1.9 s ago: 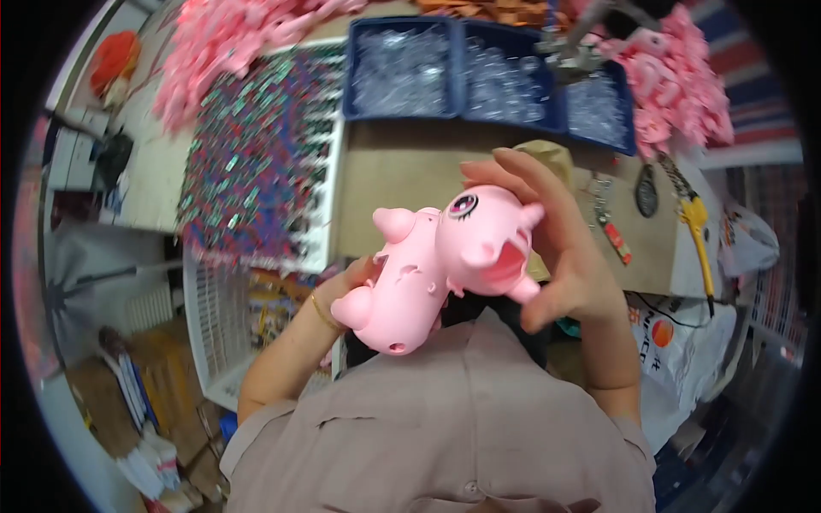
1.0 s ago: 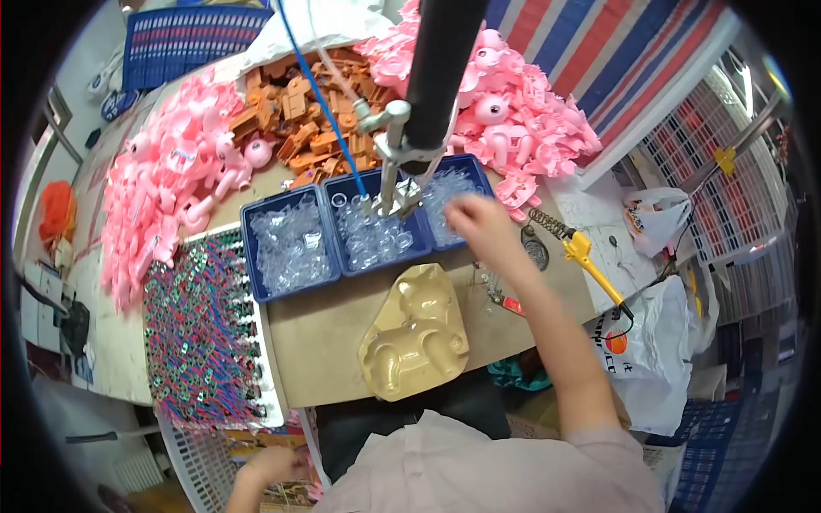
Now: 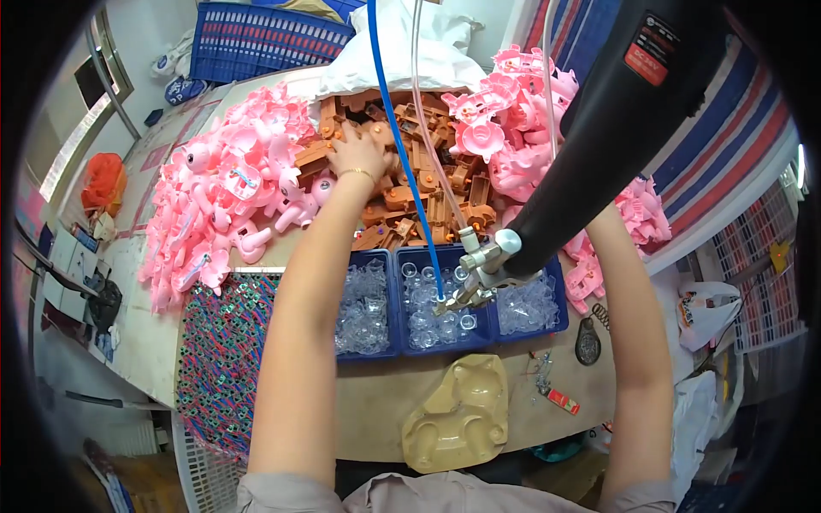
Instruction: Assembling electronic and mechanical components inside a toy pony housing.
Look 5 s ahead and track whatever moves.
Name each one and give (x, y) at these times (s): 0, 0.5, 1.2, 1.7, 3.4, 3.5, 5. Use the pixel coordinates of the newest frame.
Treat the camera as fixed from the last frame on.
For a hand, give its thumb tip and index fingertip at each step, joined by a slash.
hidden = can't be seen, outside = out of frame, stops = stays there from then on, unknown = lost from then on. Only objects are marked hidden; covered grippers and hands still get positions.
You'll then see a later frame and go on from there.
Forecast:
pink pony half shell: hidden (557, 346) (461, 419) (461, 411) stops
brown motor gearbox: (372, 139) (336, 200) (412, 433) (438, 443) (467, 420) stops
wire harness with circuit board and speaker: hidden hidden hidden hidden (274, 441) (272, 439) (424, 440)
left hand: (383, 159)/(362, 137) (352, 221)/(342, 193) (404, 445)/(400, 416) (438, 449)/(438, 436) (263, 432)/(254, 416) (260, 431)/(251, 411) (403, 454)/(405, 430)
right hand: (549, 148)/(549, 141) (601, 352)/(605, 351) (470, 440)/(464, 416) (476, 455)/(472, 444) (519, 411)/(506, 403) (517, 411)/(504, 403) (434, 445)/(427, 429)

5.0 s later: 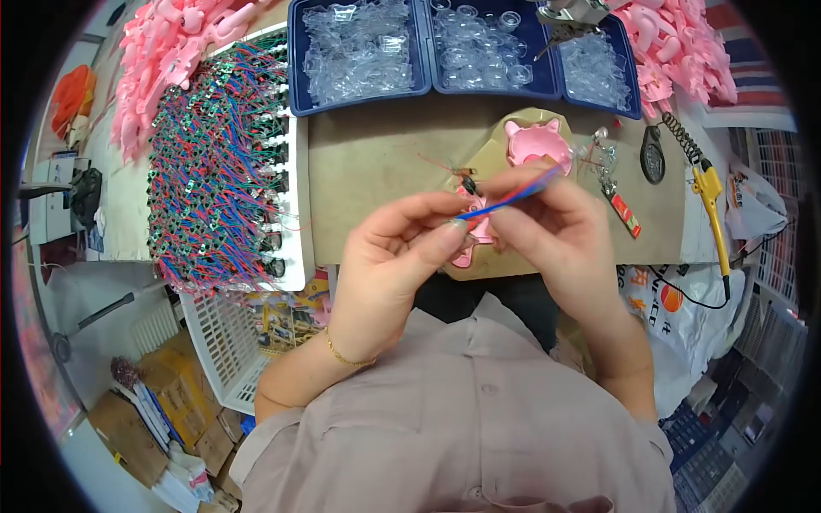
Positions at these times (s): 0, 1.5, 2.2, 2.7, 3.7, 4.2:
wire harness with circuit board and speaker: (481, 209) (477, 217) (468, 225) (459, 216) stops
yellow soldering gun: (707, 183) (710, 189) (688, 249) (656, 276) (563, 314) (584, 324)
left hand: (446, 231)/(450, 190) (474, 227)/(474, 217) (473, 264)/(484, 257) (477, 251)/(481, 237) (487, 246)/(484, 240) (488, 246)/(483, 241)
right hand: (495, 219)/(482, 194) (709, 213)/(730, 205) (700, 275)/(706, 243) (671, 314)/(687, 268) (555, 361)/(592, 335) (600, 368)/(591, 320)

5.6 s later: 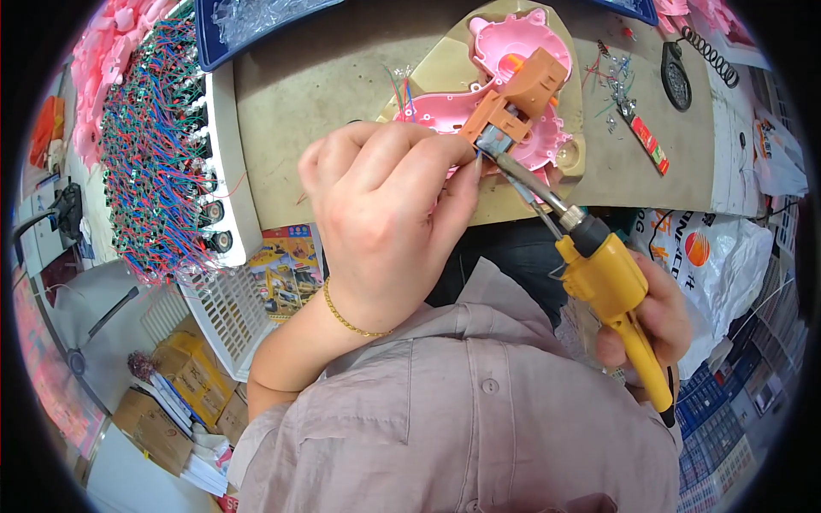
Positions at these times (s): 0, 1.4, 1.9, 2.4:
wire harness with circuit board and speaker: (413, 122) (420, 147) stops
yellow soldering gun: (603, 276) (662, 247) (632, 268) (612, 285)
left hand: (462, 167)/(455, 156) (443, 195)/(438, 172) (467, 188)/(459, 181) (462, 190)/(454, 183)
right hand: (617, 341)/(664, 277) (661, 326)/(696, 260) (624, 341)/(678, 280) (605, 365)/(647, 295)

